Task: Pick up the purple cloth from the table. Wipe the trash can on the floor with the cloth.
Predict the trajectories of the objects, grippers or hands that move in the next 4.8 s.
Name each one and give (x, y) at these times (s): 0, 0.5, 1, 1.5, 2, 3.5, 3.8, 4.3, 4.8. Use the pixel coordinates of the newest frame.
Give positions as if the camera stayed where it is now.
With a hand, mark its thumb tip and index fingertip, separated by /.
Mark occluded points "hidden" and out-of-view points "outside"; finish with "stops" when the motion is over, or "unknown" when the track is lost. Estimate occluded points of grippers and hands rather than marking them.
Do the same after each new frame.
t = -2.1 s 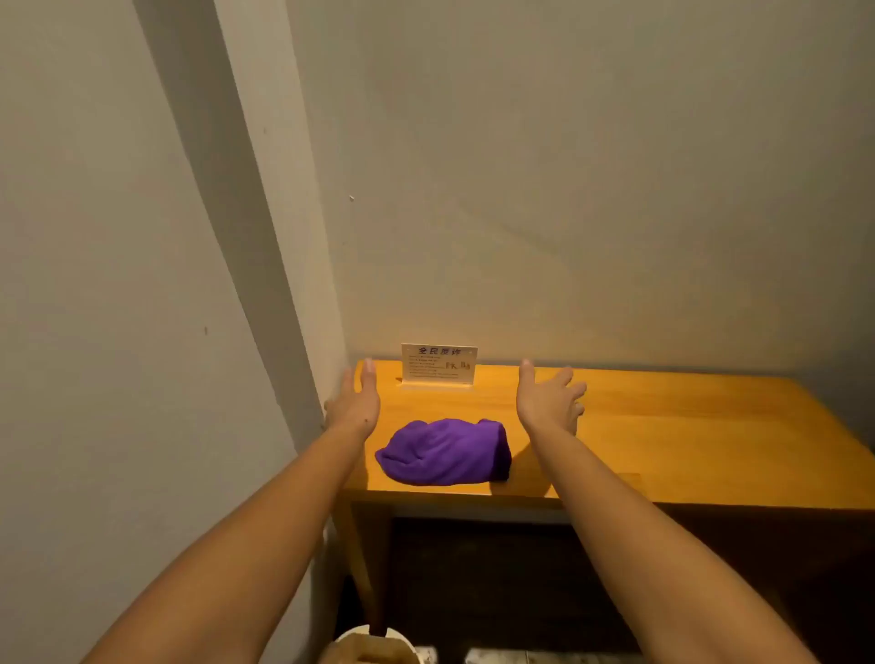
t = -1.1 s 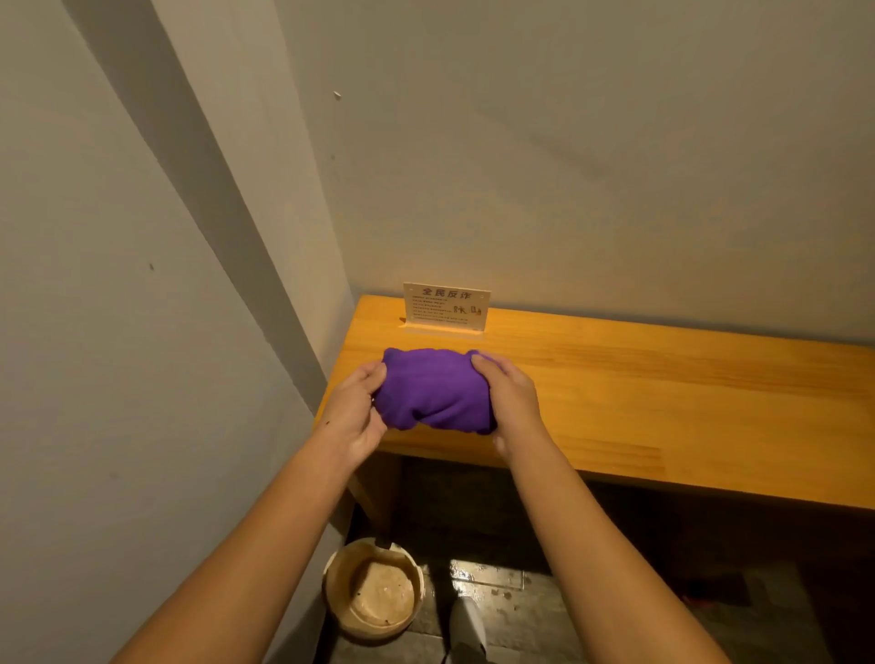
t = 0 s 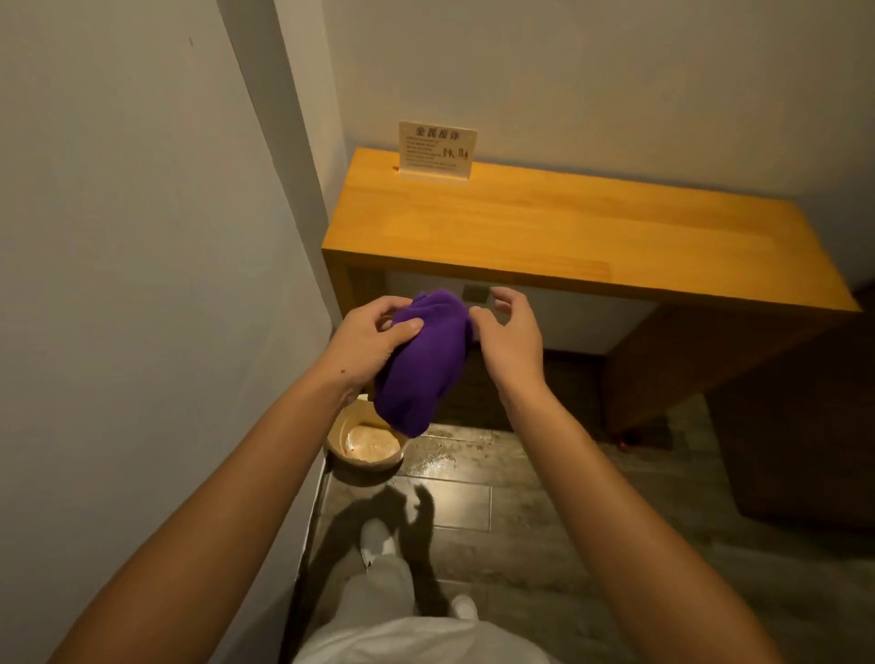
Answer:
purple cloth: (425, 359) (465, 428) (456, 400) (454, 439) (443, 450) (431, 447) (426, 447) (412, 428) (436, 469)
beige plastic trash can: (366, 435) (366, 435) (366, 435) (366, 435) (366, 435) (398, 455) stops
left hand: (422, 316)/(423, 303) (455, 400)/(459, 382) (390, 394)/(391, 382) (413, 458)/(400, 421) (410, 465)/(398, 431) (391, 438)/(393, 434) (400, 442)/(394, 449) (391, 435)/(388, 442) (391, 445)/(384, 450)
right hand: (473, 305)/(488, 286) (466, 370)/(484, 357) (468, 363)/(475, 359) (462, 413)/(469, 403) (452, 427)/(456, 417) (441, 422)/(438, 418) (436, 420)/(436, 418) (409, 423)/(415, 411) (441, 445)/(438, 448)

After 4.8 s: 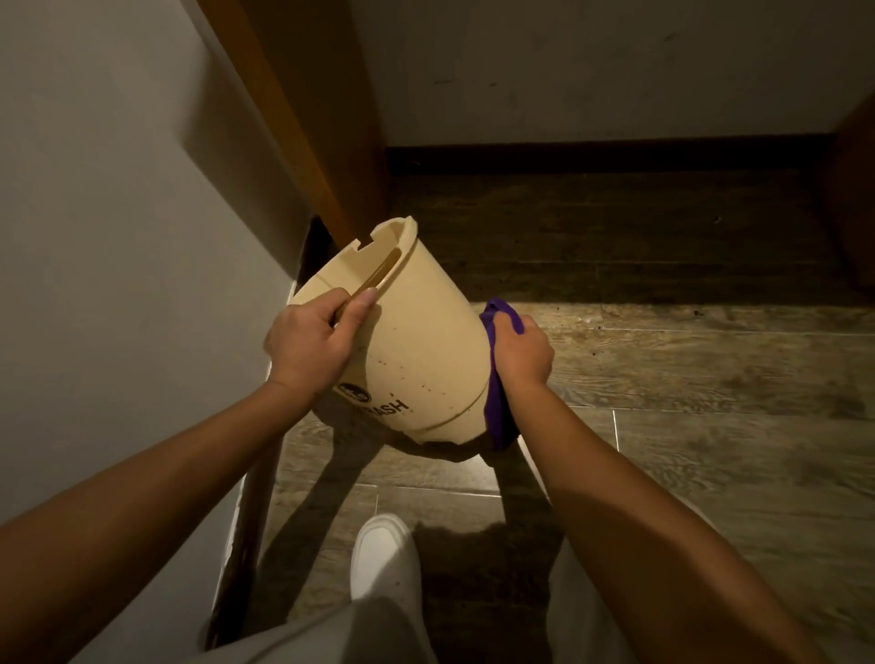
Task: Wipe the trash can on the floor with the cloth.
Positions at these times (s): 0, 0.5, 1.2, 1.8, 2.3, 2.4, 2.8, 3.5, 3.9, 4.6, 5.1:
purple cloth: (498, 370) (428, 284) (497, 341) (411, 284) (469, 308) (481, 302) (438, 277) (426, 284) (484, 306) (475, 276) (433, 319)
beige plastic trash can: (403, 340) (395, 328) (397, 322) (397, 316) (402, 311) (396, 310) (388, 307) (383, 299) (388, 299) (382, 303) (388, 292)
left hand: (364, 291)/(358, 320) (363, 273)/(366, 308) (378, 244)/(378, 295) (367, 231)/(386, 276) (393, 230)/(398, 248) (392, 277)/(393, 248) (370, 290)/(373, 307) (343, 275)/(343, 299) (340, 268)/(345, 292) (332, 270)/(332, 294) (372, 228)/(379, 276)
right hand: (504, 317)/(496, 325) (389, 264)/(408, 228) (509, 313)/(522, 301) (377, 288)/(387, 249) (453, 321)/(481, 288) (472, 308)/(502, 278) (438, 282)/(454, 248) (416, 292)/(438, 266) (483, 304)/(497, 289) (475, 273)/(484, 262) (411, 319)/(436, 293)

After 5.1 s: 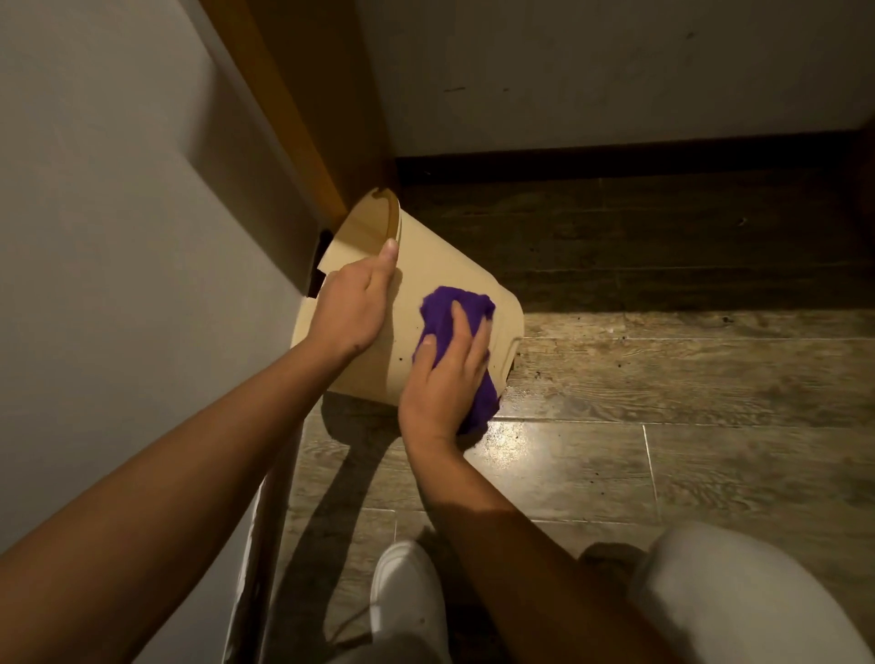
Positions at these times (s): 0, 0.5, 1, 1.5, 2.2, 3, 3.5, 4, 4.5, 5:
purple cloth: (454, 335) (424, 322) (501, 375) (510, 321) (444, 310) (522, 364) (521, 370) (443, 284) (489, 329) (524, 359)
beige plastic trash can: (405, 308) (417, 328) (400, 341) (416, 330) (425, 330) (421, 338) (416, 344) (402, 326) (406, 320) (414, 331)
left hand: (390, 242)/(397, 292) (376, 260)/(383, 300) (329, 274)/(339, 318) (391, 306)/(387, 278) (379, 285)/(398, 322) (397, 236)/(408, 277) (394, 257)/(402, 273) (409, 231)/(434, 278) (371, 226)/(366, 255) (406, 221)/(410, 237)
right hand: (430, 337)/(456, 308) (404, 328)/(424, 290) (506, 369)/(527, 359) (524, 292)/(543, 276) (427, 319)/(453, 289) (535, 340)/(555, 329) (537, 339)/(555, 327) (430, 284)/(433, 251) (479, 346)/(498, 319) (557, 322)/(563, 312)

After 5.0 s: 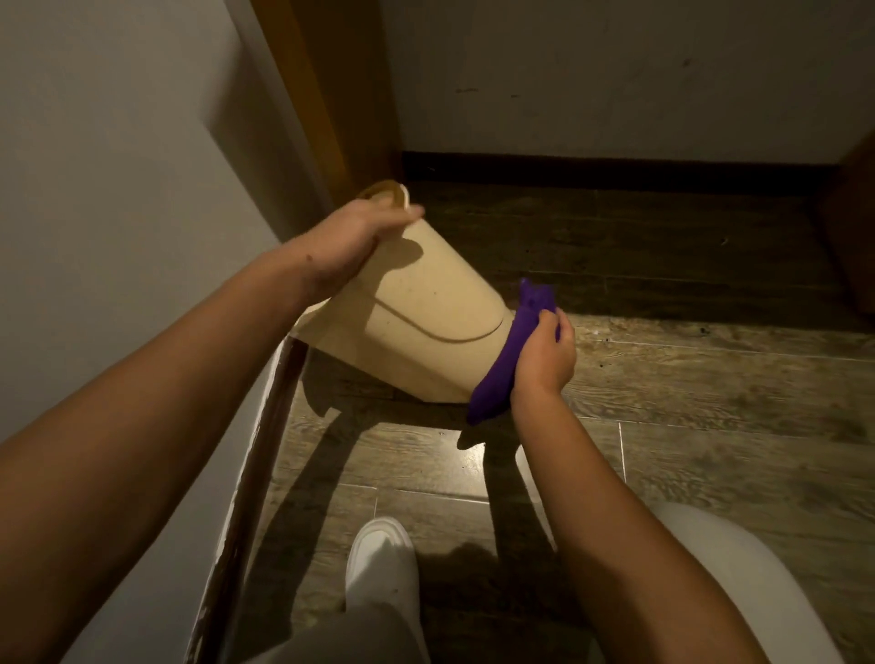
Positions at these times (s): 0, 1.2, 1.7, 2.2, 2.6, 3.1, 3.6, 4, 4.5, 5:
purple cloth: (514, 349) (434, 255) (472, 303) (523, 316) (529, 359) (540, 372) (528, 323) (442, 292) (437, 333) (527, 347)
beige plastic trash can: (414, 308) (415, 311) (424, 306) (419, 315) (425, 317) (425, 342) (419, 346) (440, 342) (445, 353) (418, 347)
left hand: (417, 202)/(417, 220) (397, 220)/(419, 241) (398, 211)/(412, 245) (385, 214)/(398, 249) (381, 227)/(403, 244) (408, 254)/(425, 262) (384, 250)/(403, 276) (396, 245)/(435, 270) (378, 266)/(392, 275) (361, 254)/(375, 268)
right hand: (548, 315)/(554, 307) (419, 242)/(430, 217) (453, 328)/(480, 291) (525, 292)/(535, 277) (570, 326)/(562, 323) (587, 332)/(579, 329) (533, 323)/(548, 309) (414, 293)/(429, 260) (411, 349)/(439, 311) (530, 344)/(553, 340)

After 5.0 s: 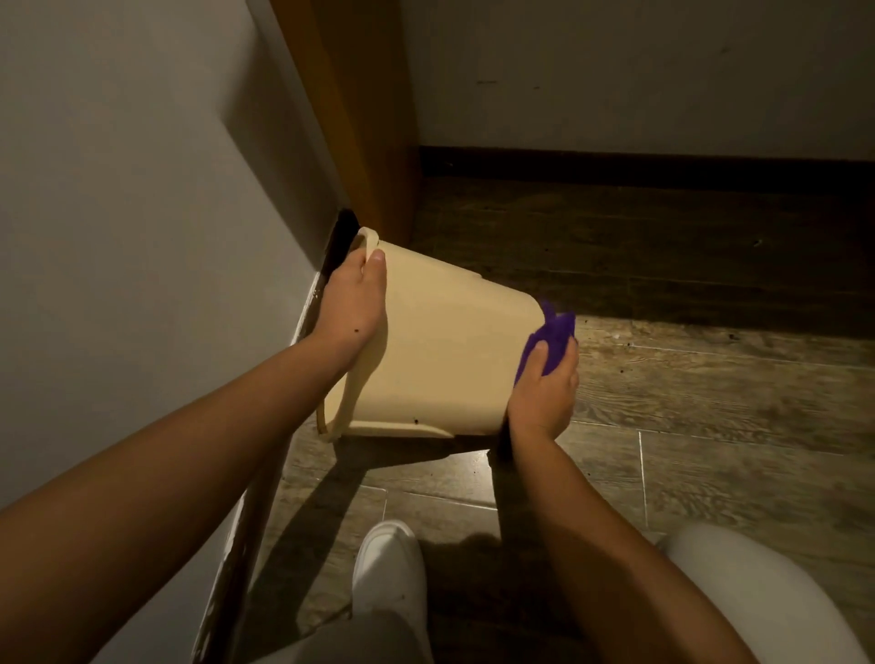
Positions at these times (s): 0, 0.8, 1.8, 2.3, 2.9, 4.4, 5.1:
purple cloth: (544, 349) (500, 313) (407, 364) (418, 330) (516, 394) (517, 315) (454, 453)
beige plastic trash can: (431, 346) (422, 333) (441, 297) (446, 327) (428, 323) (412, 310) (416, 313)
left hand: (373, 250)/(388, 264) (397, 265)/(416, 272) (390, 287)/(397, 267) (373, 283)/(386, 288) (375, 248)/(383, 259) (377, 217)/(384, 227) (348, 210)/(355, 240)
right hand: (547, 346)/(571, 342) (486, 325)/(513, 303) (407, 382)/(416, 340) (420, 306)/(438, 279) (556, 368)/(561, 363) (509, 328)/(526, 315) (458, 394)/(468, 411)

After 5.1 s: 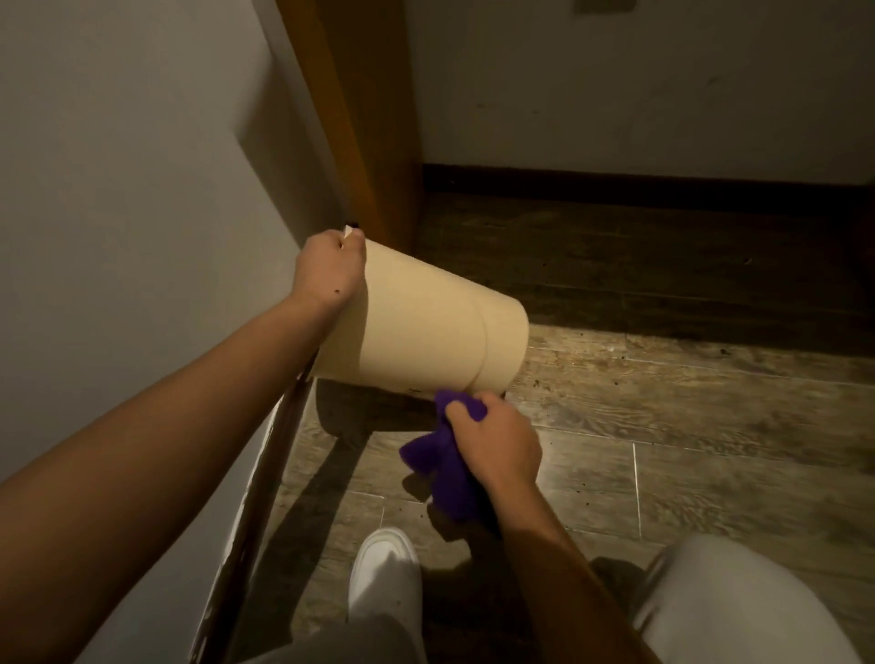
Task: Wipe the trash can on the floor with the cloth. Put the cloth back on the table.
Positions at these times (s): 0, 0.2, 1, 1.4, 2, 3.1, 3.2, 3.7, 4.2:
purple cloth: (451, 459) (470, 385) (456, 385) (479, 309) (498, 311) (519, 81) outside hidden hidden
beige plastic trash can: (417, 322) (397, 305) (396, 296) (391, 295) (394, 288) (397, 319) stops
left hand: (354, 223)/(360, 252) (377, 216)/(371, 223) (394, 216)/(409, 245) (421, 226)/(446, 236) (299, 292)/(308, 306) outside/(466, 64) outside unknown
right hand: (456, 401)/(466, 418) (473, 320)/(486, 350) (435, 327)/(451, 323) (432, 209)/(466, 255) (450, 239)/(472, 253) outside outside unknown

